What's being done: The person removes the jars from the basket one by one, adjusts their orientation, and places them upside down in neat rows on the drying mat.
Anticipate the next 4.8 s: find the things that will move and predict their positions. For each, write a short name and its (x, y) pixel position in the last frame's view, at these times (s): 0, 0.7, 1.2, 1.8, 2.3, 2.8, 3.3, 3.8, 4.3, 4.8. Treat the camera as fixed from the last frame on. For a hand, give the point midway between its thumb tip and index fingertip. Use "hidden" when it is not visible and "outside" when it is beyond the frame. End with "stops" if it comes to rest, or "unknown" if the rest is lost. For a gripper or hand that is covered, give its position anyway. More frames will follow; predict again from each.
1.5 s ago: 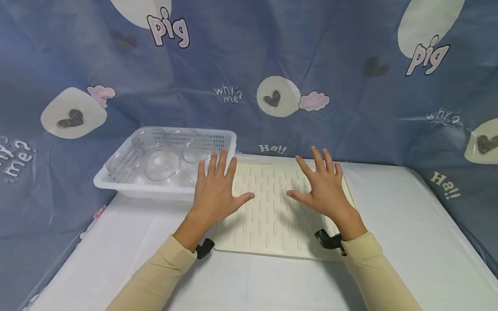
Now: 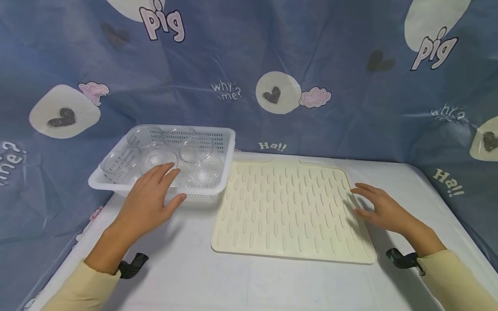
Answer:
clear plastic jar: (199, 160) (199, 160) (199, 160) (199, 160) (203, 158) (199, 147) (193, 138) (196, 133) (203, 132) (209, 133)
left hand: (177, 183) (170, 173) (178, 154) (195, 148) (197, 150) (193, 136) (182, 123) (182, 117) (191, 118) (197, 118)
right hand: (346, 203) (347, 217) stops

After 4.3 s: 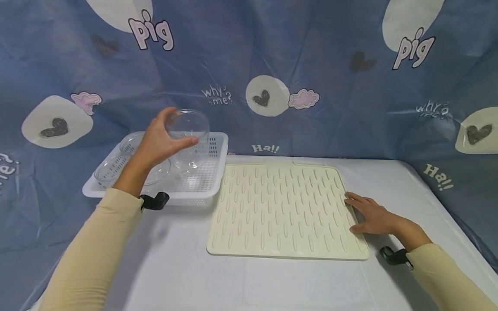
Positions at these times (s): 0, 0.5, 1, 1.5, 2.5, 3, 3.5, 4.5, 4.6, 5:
clear plastic jar: (189, 136) (195, 136) (200, 139) (206, 142) (230, 154) (258, 173) (264, 181) (267, 189) (266, 189) (263, 189)
left hand: (182, 123) (187, 123) (197, 128) (207, 133) (235, 151) (265, 170) (272, 180) (253, 193) stops
right hand: (340, 215) (341, 215) (341, 216) (340, 215) (318, 182) (279, 166) (264, 175) (274, 177) (275, 179) (274, 184)

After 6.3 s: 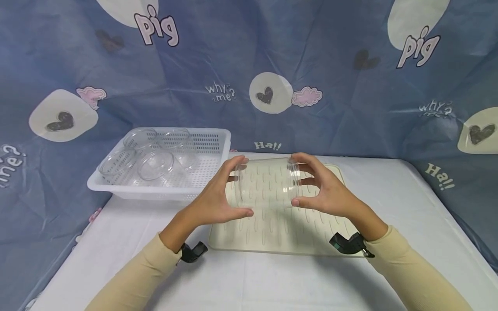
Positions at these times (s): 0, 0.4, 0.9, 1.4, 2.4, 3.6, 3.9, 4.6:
clear plastic jar: (267, 181) (269, 184) (271, 182) (266, 183) (251, 175) (265, 167) (272, 166) (299, 159)
left hand: (244, 185) (245, 183) (248, 178) (253, 176) (247, 169) (260, 156) (268, 153) (296, 146)
right hand: (286, 179) (288, 181) (285, 187) (277, 193) (318, 200) (344, 223) stops

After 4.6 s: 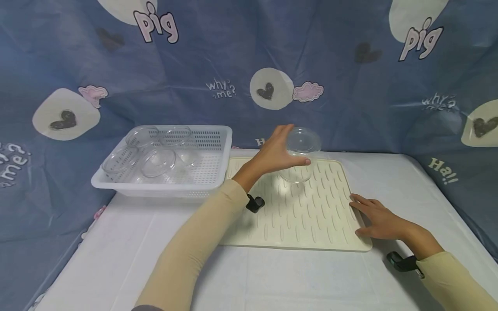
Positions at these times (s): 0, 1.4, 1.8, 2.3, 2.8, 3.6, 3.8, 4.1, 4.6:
clear plastic jar: (300, 155) (322, 161) (325, 164) stops
left hand: (297, 142) (317, 149) (320, 153) (320, 153) (321, 152) (321, 152) (317, 149) (301, 135) (279, 143)

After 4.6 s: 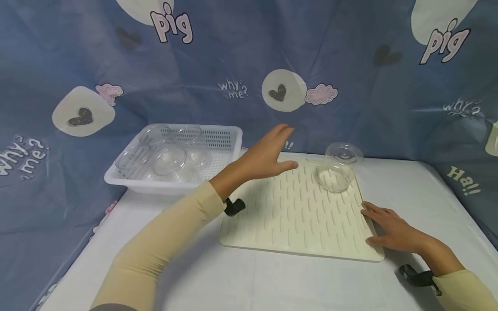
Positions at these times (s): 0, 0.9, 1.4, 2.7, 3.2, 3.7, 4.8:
clear plastic jar: (173, 166) (173, 166) (173, 166) (172, 159) (164, 147) (157, 144) (181, 145)
left hand: (291, 146) (172, 158) (168, 160) (165, 150) (151, 140) (141, 134) (175, 140)

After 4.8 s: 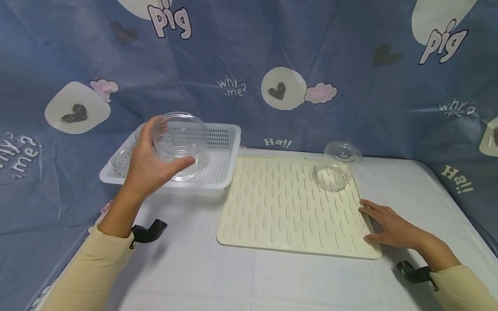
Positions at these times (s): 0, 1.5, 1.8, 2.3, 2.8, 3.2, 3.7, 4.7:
clear plastic jar: (180, 143) (266, 195) (270, 195) (271, 196) (270, 195) (270, 193) (271, 196) (273, 202)
left hand: (174, 139) (269, 194) (272, 195) (273, 197) (272, 197) (270, 195) (261, 201) (251, 201)
right hand: (354, 225) (287, 186) (278, 185) (271, 190) (268, 189) (269, 186) (280, 187) (292, 197)

